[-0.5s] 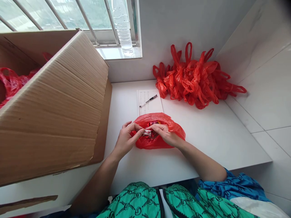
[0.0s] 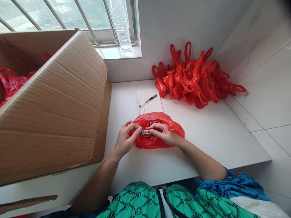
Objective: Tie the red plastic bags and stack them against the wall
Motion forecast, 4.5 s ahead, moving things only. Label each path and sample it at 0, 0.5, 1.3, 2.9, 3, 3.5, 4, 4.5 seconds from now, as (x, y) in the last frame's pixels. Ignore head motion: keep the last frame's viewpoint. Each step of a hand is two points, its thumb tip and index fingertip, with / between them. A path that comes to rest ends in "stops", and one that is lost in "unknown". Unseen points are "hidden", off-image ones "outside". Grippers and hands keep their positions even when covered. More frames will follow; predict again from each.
small white and red wrapped candy: (145, 131) (147, 129) (150, 127) hidden hidden hidden hidden hidden
left hand: (141, 128)/(141, 134) (143, 130)/(145, 128) (141, 130)/(145, 128) (143, 131)/(145, 125) stops
right hand: (150, 131)/(147, 133) (153, 131)/(149, 131) (153, 128)/(152, 128) unknown

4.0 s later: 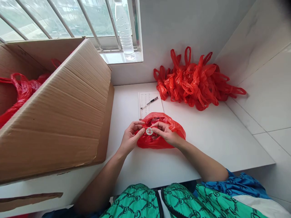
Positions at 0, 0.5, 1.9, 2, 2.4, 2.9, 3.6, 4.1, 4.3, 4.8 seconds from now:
red plastic bag of sweets: (158, 131) (158, 131) (158, 131) (158, 131) (159, 131) (157, 132) (155, 137) (155, 135) stops
round white-lidded sweet: (149, 131) (150, 131) (152, 133) (152, 133) (153, 135) hidden hidden hidden hidden hidden
left hand: (145, 129)/(145, 125) (144, 128)/(145, 126) (136, 147)/(127, 135) (137, 146)/(130, 139) (129, 140)/(131, 139) (118, 117)/(116, 112) (135, 108)/(157, 104) (157, 121)/(156, 109) (149, 113)/(146, 108) (154, 119)/(159, 111)
right hand: (153, 129)/(151, 130) (153, 129)/(152, 130) (184, 140)/(184, 138) (177, 139)/(175, 135) (184, 113)/(176, 113) (195, 117)/(195, 119) (155, 126)/(152, 97) (159, 105)/(148, 108) (162, 105)/(153, 113) (161, 125)/(159, 126)

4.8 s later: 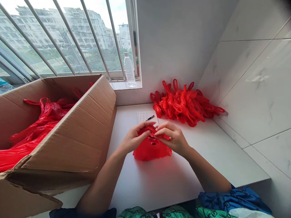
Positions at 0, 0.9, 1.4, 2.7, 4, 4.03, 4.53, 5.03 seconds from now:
red plastic bag of sweets: (152, 147) (153, 147) (152, 153) (153, 152) (153, 153) (153, 153) (153, 153) (150, 152)
left hand: (151, 131)/(155, 126) (145, 141)/(144, 133) (152, 152)/(152, 139) (153, 153)/(150, 138) (152, 153)/(151, 141) (152, 153)/(151, 141) (152, 152)/(151, 139) (138, 137)/(138, 138)
right hand: (157, 137)/(155, 137) (161, 157)/(159, 131) (151, 159)/(152, 134) (150, 160)/(150, 139) (150, 159)/(150, 139) (150, 159)/(150, 139) (150, 160)/(150, 139) (162, 144)/(153, 139)

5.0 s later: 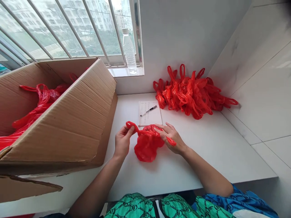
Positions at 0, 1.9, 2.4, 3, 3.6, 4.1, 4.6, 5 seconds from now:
red plastic bag of sweets: (148, 143) outside hidden hidden hidden hidden hidden hidden
red plastic bag of sweets: hidden hidden hidden (182, 96) (175, 104) (149, 135) (151, 135) (152, 132)
left hand: (136, 128)/(136, 128) outside unknown
right hand: (161, 135)/(153, 130) (161, 136)/(160, 139) (159, 130)/(157, 135) (186, 97)/(184, 96) (185, 100)/(189, 94) (159, 131)/(155, 129) (160, 130)/(158, 129) (168, 126)/(166, 127)

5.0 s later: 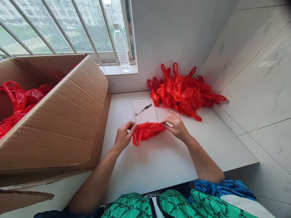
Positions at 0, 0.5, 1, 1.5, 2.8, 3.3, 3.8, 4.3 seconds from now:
red plastic bag of sweets: (148, 131) (152, 134) (151, 128) (151, 133) (156, 130) (156, 131) (158, 128) (160, 129)
left hand: (136, 125)/(136, 128) (150, 141)/(151, 131) (127, 121)/(128, 116) (131, 133)/(133, 139) (145, 134)/(147, 135) (146, 139)/(147, 129) (148, 138)/(149, 130) (145, 133)/(146, 139)
right hand: (163, 124)/(161, 125) (156, 138)/(157, 131) (174, 119)/(175, 119) (155, 135)/(156, 135) (156, 131)/(151, 128) unknown

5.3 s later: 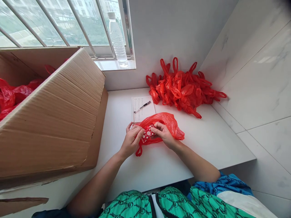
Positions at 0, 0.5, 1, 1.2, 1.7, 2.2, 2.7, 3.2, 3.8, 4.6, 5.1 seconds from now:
red polka-dot snack packet: (148, 134) hidden hidden hidden hidden hidden hidden hidden (151, 127) stops
left hand: (142, 131)/(144, 138) (142, 132)/(143, 129) (140, 135)/(138, 122) (140, 137)/(140, 123) (138, 137)/(140, 122) (138, 137)/(142, 123) (139, 138)/(144, 123) (141, 140)/(147, 124) stops
right hand: (151, 128)/(154, 132) (158, 126)/(155, 125) (156, 130)/(152, 128) (150, 136)/(149, 126) (155, 125)/(151, 125) (157, 125)/(155, 122) (150, 131)/(146, 125) (161, 126)/(156, 121) (168, 128)/(161, 128) (170, 121)/(165, 121) (169, 130)/(160, 124)

